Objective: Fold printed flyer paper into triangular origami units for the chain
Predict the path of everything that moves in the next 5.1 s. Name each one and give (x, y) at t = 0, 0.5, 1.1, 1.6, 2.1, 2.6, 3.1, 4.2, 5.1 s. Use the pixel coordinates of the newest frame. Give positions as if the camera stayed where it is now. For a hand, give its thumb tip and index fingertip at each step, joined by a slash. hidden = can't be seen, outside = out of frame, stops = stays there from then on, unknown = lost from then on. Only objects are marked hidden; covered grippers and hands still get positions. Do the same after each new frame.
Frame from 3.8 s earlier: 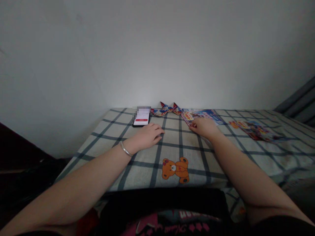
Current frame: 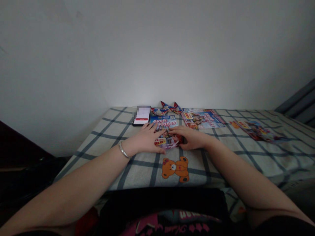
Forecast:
colorful printed flyer: (166, 131) (166, 131) (166, 131) (166, 129) (165, 130) (168, 133) (172, 137) (175, 141) (175, 139)
left hand: (165, 153)/(165, 130) (164, 139)/(163, 129) (162, 133)/(156, 131) (161, 128)/(156, 129) (163, 132)/(157, 132) (162, 135)/(162, 127) (160, 129)/(161, 128) (165, 146)/(167, 131) (166, 140)/(165, 130)
right hand: (181, 145)/(168, 134) (178, 148)/(167, 131) (180, 145)/(172, 123) (182, 137)/(171, 122) (180, 137)/(173, 137) (182, 144)/(177, 147) (182, 140)/(181, 142) (178, 137)/(180, 135) (179, 140)/(177, 126)

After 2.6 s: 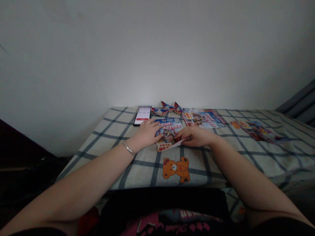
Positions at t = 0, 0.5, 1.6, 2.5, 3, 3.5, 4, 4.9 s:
colorful printed flyer: (169, 133) (173, 137) (175, 141) (175, 139) stops
left hand: (163, 135)/(162, 127) (160, 129)/(161, 128) (166, 146)/(167, 131) (167, 140)/(166, 130) (169, 141)/(165, 128) (167, 139)/(161, 130) (166, 139)/(161, 129) (163, 133)/(165, 126)
right hand: (182, 144)/(178, 147) (183, 140)/(181, 142) (179, 137)/(181, 135) (179, 140)/(177, 126) (178, 137)/(178, 126) (178, 137)/(179, 129) (178, 138)/(179, 130) (180, 135)/(179, 126)

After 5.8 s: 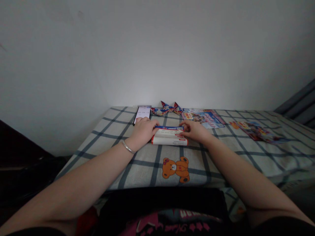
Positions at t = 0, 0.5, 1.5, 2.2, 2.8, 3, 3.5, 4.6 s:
left hand: (158, 128)/(157, 127) (158, 127)/(158, 126) (157, 129)/(158, 128) (156, 128)/(157, 128) (156, 128)/(157, 128) (157, 128)/(160, 127) (160, 131)/(159, 133) (168, 143)/(160, 135)
right hand: (182, 133)/(180, 127) (183, 131)/(181, 128) (181, 129)/(181, 129) (181, 128)/(180, 128) (181, 129)/(179, 128) (180, 129)/(177, 129) (177, 134)/(176, 130) (171, 144)/(173, 133)

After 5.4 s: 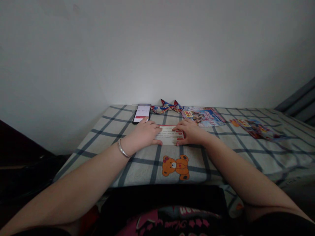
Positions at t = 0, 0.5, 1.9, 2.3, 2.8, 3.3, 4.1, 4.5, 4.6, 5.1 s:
colorful printed flyer: (168, 135) (168, 135) (167, 127) stops
left hand: (161, 143)/(161, 132) (156, 144)/(162, 132) (167, 136)/(165, 136) (168, 133)/(166, 134) (167, 132)/(166, 133) (163, 127)/(162, 129) (161, 126)/(161, 127) (164, 128)/(165, 129) (165, 130)/(166, 131) (161, 129)/(162, 131)
right hand: (177, 145)/(173, 131) (182, 145)/(176, 130) (177, 134)/(172, 134) (174, 133)/(173, 133) (174, 132)/(173, 133) (182, 126)/(180, 126) (184, 125)/(178, 124) (176, 127)/(176, 128) (174, 129)/(174, 131) (177, 130)/(175, 130)

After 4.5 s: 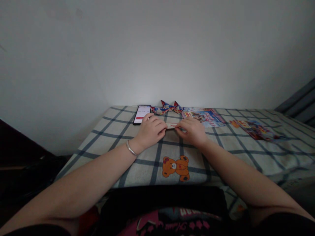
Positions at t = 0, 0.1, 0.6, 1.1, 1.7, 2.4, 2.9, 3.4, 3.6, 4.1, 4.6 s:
colorful printed flyer: (170, 126) (170, 127) (169, 126) (169, 124) (171, 126) (172, 130) (175, 136) stops
left hand: (164, 129)/(165, 130) (165, 131)/(166, 132) (161, 130)/(162, 131) (156, 127)/(157, 127) (163, 137)/(168, 134) (162, 136)/(164, 135) (162, 136)/(166, 133) (161, 135)/(168, 129) (160, 135)/(168, 128) (160, 134)/(168, 129) (162, 135)/(168, 134)
right hand: (176, 128)/(176, 129) (175, 130)/(174, 132) (177, 131)/(175, 131) (184, 127)/(181, 127) (181, 133)/(179, 134) (185, 138)/(185, 139) (184, 144)/(183, 144) (176, 134)/(177, 135) (175, 133)/(176, 133) (173, 131)/(176, 131) (174, 130)/(175, 130)

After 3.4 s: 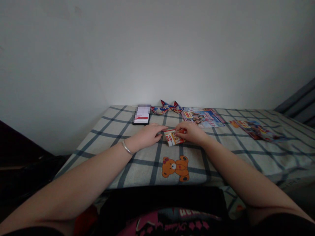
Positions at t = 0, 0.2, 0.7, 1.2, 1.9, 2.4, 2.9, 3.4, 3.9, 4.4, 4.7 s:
colorful printed flyer: (174, 138) (174, 137) (173, 135) (173, 136) (173, 137) (174, 138) (174, 139) (174, 139) (173, 136) (171, 131) (171, 131)
left hand: (160, 135)/(168, 129) (159, 134)/(167, 128) (160, 134)/(167, 129) (161, 135)/(168, 134) (164, 134)/(165, 133) (163, 134)/(166, 131) (162, 135)/(165, 134) (162, 134)/(165, 134) (166, 130)/(167, 129) (163, 127)/(164, 125) (163, 127)/(163, 125)
right hand: (176, 134)/(177, 135) (175, 133)/(176, 133) (173, 130)/(175, 131) (173, 130)/(175, 130) (173, 131)/(174, 131) (173, 132)/(174, 132) (174, 132)/(175, 132) (175, 130)/(175, 131) (175, 128)/(175, 129) (177, 126)/(177, 125) (177, 126)/(176, 124)

